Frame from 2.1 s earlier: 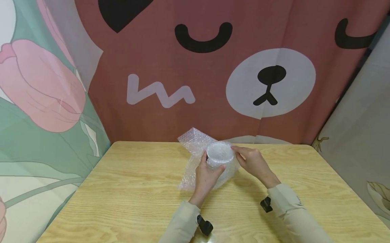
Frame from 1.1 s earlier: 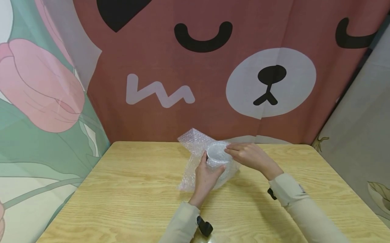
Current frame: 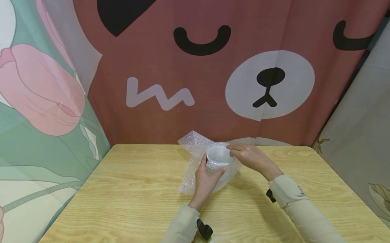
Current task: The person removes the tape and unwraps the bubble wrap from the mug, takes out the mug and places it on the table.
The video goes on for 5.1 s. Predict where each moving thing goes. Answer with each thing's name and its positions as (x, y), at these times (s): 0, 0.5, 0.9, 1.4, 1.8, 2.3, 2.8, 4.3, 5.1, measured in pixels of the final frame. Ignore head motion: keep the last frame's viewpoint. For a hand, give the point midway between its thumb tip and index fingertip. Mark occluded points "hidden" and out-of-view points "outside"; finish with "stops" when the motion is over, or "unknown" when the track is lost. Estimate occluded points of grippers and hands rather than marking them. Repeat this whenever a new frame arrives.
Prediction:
clear bubble wrap sheet: (208, 163) (208, 163) (208, 163) (208, 162) (208, 162) (208, 162) (209, 162) (211, 159) (214, 155)
right hand: (235, 155) (235, 156) (233, 153) (234, 150) (234, 150) (231, 153) (232, 152) (239, 139) (248, 135)

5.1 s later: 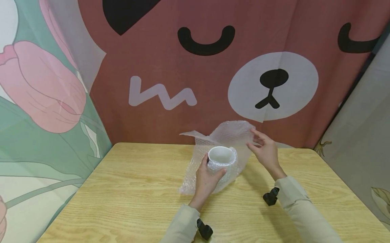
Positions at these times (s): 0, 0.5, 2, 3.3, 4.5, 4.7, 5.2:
clear bubble wrap sheet: (216, 155) (218, 154) (222, 153) (226, 150) (229, 151) stops
right hand: (251, 137) (255, 137) (262, 144) (268, 157) (270, 148) (269, 145) (253, 138)

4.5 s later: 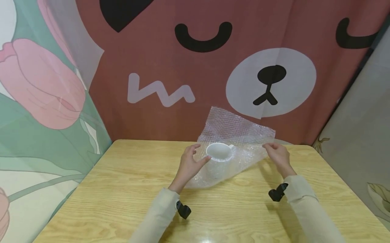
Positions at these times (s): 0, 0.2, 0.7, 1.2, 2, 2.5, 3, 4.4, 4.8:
left hand: (207, 151) (204, 149) (202, 147) (206, 153) (211, 157) stops
right hand: (267, 144) (267, 141) (251, 134) (238, 144) (234, 149) (234, 152) (236, 153) (243, 154) (244, 152)

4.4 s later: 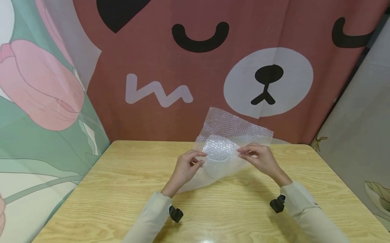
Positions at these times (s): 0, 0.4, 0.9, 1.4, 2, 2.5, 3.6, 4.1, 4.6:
clear bubble wrap sheet: (225, 149) (225, 149) (225, 149) (225, 151) (225, 153) (226, 155) (225, 159) (226, 164) (227, 168)
left hand: (207, 158) (208, 158) (207, 159) (209, 162) (210, 170) (215, 181) (222, 192) (219, 188) (217, 193)
right hand: (242, 154) (242, 152) (245, 156) (247, 160) (251, 166) (256, 174) (261, 174) (257, 177) (254, 183)

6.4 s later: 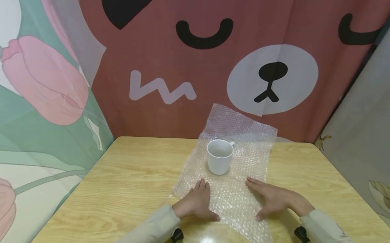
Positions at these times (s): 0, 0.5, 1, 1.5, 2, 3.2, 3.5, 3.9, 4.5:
left hand: (215, 201) (215, 201) (216, 202) (216, 199) (211, 184) stops
right hand: (253, 199) (253, 199) (253, 199) (249, 191) (245, 167) (241, 138) (241, 137) (241, 136) (237, 140)

